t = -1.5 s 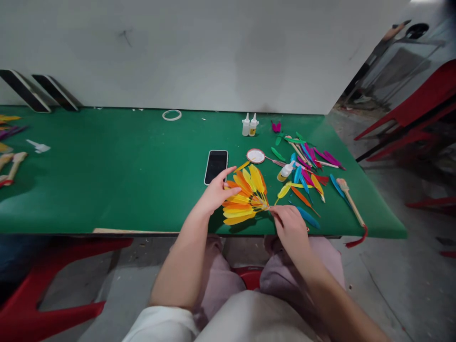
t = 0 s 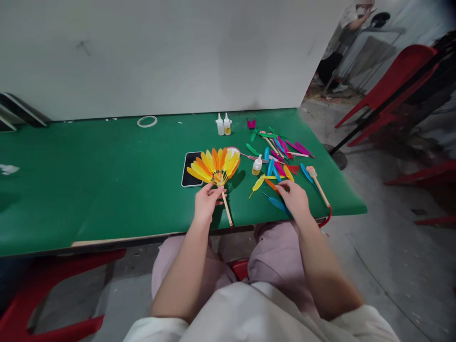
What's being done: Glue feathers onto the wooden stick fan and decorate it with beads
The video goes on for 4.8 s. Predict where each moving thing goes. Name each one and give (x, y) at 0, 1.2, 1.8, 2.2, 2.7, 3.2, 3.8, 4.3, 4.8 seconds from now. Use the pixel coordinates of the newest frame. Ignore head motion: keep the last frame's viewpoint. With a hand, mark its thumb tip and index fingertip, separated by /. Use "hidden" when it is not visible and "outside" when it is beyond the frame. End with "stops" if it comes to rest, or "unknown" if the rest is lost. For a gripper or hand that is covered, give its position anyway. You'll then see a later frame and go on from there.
yellow and orange feather fan with wooden handle: (217, 176) (229, 183) stops
yellow feather: (258, 184) (260, 187) (259, 189) (250, 182) (208, 149) (204, 182) (253, 211) (256, 215) (258, 212)
white glue bottle with yellow label: (257, 165) (257, 165) (257, 165) (257, 165) (260, 164) (264, 142) (283, 154) (284, 155) (287, 150)
left hand: (226, 186)/(222, 184) (238, 199)/(234, 185) (237, 203)/(237, 191) (249, 194)/(250, 197) (216, 155)/(215, 157) (213, 170)/(216, 159) (261, 197)/(272, 192) (268, 198)/(275, 193) (267, 197)/(276, 192)
right hand: (275, 185)/(276, 187) (260, 185)/(262, 182) (260, 183)/(262, 179) (252, 177)/(258, 170) (251, 166)/(255, 163) (271, 131)/(269, 133) (302, 126)/(290, 144) (301, 128)/(288, 149) (304, 128)/(281, 136)

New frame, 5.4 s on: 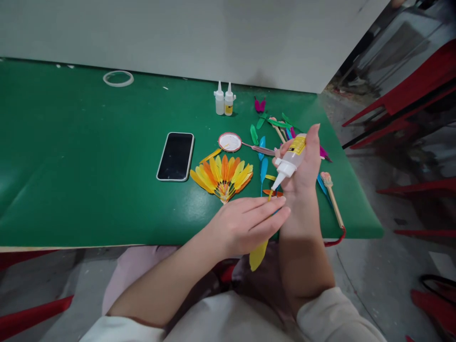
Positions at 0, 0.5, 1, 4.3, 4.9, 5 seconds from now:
yellow feather: (258, 253) (256, 248) (255, 246) (244, 276) (247, 258) (247, 252)
white glue bottle with yellow label: (292, 159) (295, 159) (300, 164) (375, 166) (309, 154) (308, 156)
left hand: (273, 219)/(288, 213) (269, 215)/(285, 208) (270, 215)/(284, 207) (277, 239)/(287, 226) (273, 223)/(283, 217) (270, 218)/(282, 213)
right hand: (323, 125)/(289, 149) (330, 129)/(292, 150) (313, 147)/(292, 164) outside/(356, 158) (352, 129)/(310, 148) (335, 128)/(305, 148)

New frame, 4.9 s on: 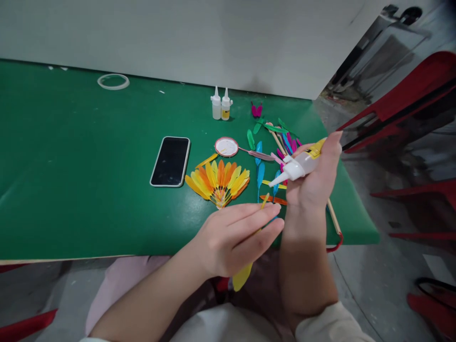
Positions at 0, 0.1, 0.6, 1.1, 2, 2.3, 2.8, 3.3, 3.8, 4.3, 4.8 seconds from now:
yellow feather: (243, 273) (244, 266) (238, 227) (239, 226) (254, 228) (260, 231) (260, 227) (258, 219) (258, 218) (259, 217) (254, 225)
white glue bottle with yellow label: (306, 161) (305, 163) (271, 159) (266, 162) (279, 158) (276, 159) (277, 163) (267, 158) (265, 159) (269, 161) (276, 164)
left hand: (271, 234)/(280, 226) (267, 228)/(280, 222) (249, 208)/(265, 198) (248, 207)/(263, 197) (252, 210)/(269, 198) (250, 212)/(266, 202) stops
right hand: (348, 137)/(307, 155) (331, 136)/(302, 154) (274, 143)/(266, 142) (269, 144)/(263, 144) (278, 141)/(276, 138) (276, 141)/(270, 138) (277, 141)/(275, 149) (273, 144)/(269, 141) (267, 147)/(264, 144) (256, 153)/(261, 140) (280, 140)/(268, 150)

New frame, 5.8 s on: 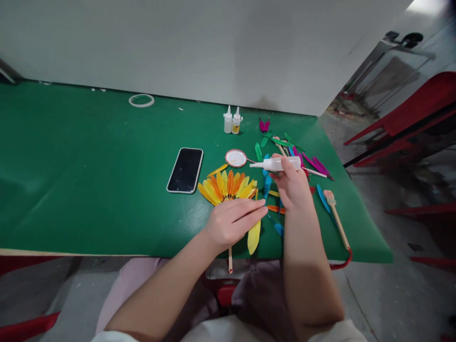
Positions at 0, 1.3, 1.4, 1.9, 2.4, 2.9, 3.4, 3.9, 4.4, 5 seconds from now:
yellow feather: (254, 235) (255, 232) (255, 232) (256, 231) (255, 233) (260, 247) stops
white glue bottle with yellow label: (279, 164) (275, 173) (276, 173) (273, 173) (287, 175) stops
left hand: (256, 217)/(267, 210) (257, 215)/(268, 210) (257, 215)/(268, 210) (257, 215)/(267, 210) (258, 217)/(268, 211) (265, 227)/(276, 223) stops
right hand: (283, 156)/(277, 156) (276, 158)/(273, 157) (274, 160)/(274, 158) (281, 156)/(269, 155) (293, 152)/(276, 159) (309, 152)/(282, 172) (309, 152)/(283, 171) (310, 151)/(283, 172) (308, 151)/(284, 170) (313, 152)/(284, 171)

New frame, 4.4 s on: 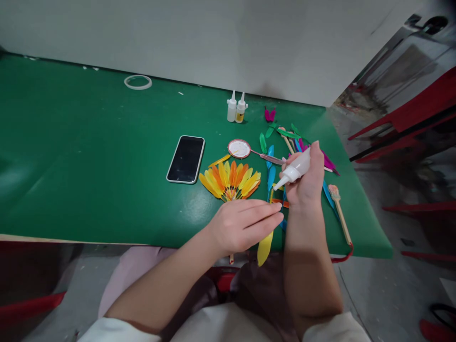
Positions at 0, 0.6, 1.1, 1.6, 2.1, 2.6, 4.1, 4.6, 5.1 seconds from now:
right hand: (320, 142)/(292, 162) (326, 143)/(293, 163) (325, 145)/(293, 163) (325, 145)/(292, 163) (327, 144)/(295, 163) (326, 143)/(295, 163) (334, 144)/(300, 164) unknown

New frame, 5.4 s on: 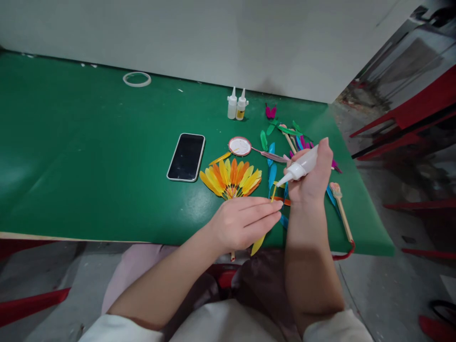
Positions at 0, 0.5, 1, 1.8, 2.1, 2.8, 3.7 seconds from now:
yellow feather: (259, 241) (257, 239) (258, 240) (252, 239) (250, 238) (252, 238) (247, 228)
left hand: (274, 221)/(282, 219) (271, 217)/(280, 214) (272, 219)/(281, 215) (272, 217)/(280, 214) (271, 217)/(280, 212) (271, 218)/(280, 214) (263, 215)/(279, 209)

